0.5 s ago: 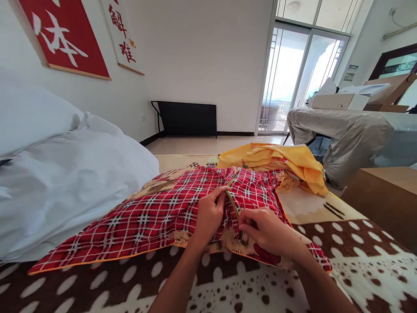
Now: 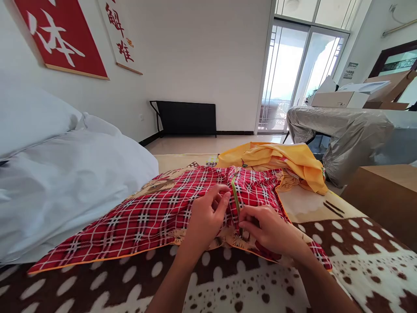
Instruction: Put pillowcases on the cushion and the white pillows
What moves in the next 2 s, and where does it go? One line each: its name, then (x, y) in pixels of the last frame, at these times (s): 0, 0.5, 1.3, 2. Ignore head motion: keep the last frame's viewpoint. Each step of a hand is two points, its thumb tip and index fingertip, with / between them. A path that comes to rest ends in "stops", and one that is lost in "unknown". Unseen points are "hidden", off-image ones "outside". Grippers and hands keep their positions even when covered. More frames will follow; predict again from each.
left hand: (229, 194)/(230, 196) (245, 213)/(236, 222) (243, 200)/(229, 213) (238, 196)/(225, 209)
right hand: (242, 224)/(243, 231) (243, 225)/(243, 232) (245, 213)/(244, 219) (242, 225)/(242, 230)

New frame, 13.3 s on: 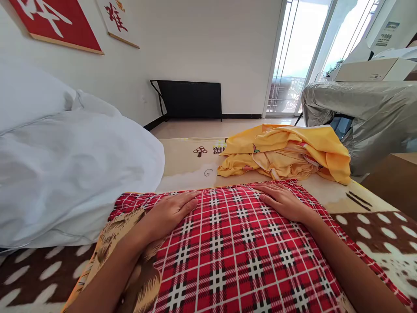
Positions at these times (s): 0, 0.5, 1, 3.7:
cushion in red plaid puppy-print pillowcase: (228, 252) (228, 249) (226, 245) (202, 230)
left hand: (199, 200)/(200, 194) (162, 201)/(170, 204) (124, 231)/(138, 222) unknown
right hand: (260, 195)/(253, 186) (275, 187)/(271, 187) (312, 197)/(307, 191) outside

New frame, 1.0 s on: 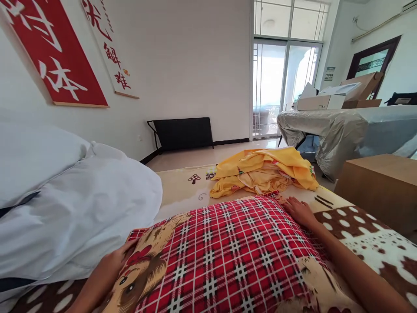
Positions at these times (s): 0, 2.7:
cushion in red plaid puppy-print pillowcase: (222, 259) (196, 223)
left hand: (137, 249)/(146, 243) outside
right hand: (284, 203)/(283, 200) (331, 147)/(325, 147)

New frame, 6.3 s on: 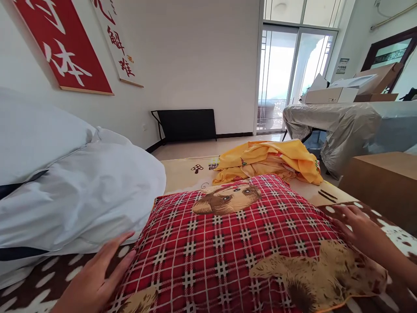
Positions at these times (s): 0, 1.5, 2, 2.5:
right hand: (332, 217)/(330, 209) (270, 182)/(267, 185) (272, 180)/(280, 190) (280, 182)/(282, 188)

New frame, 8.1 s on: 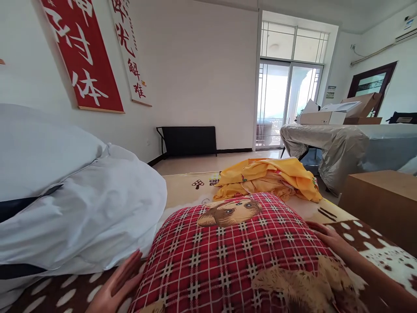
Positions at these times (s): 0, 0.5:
right hand: (311, 228)/(303, 225) (233, 203)/(234, 205)

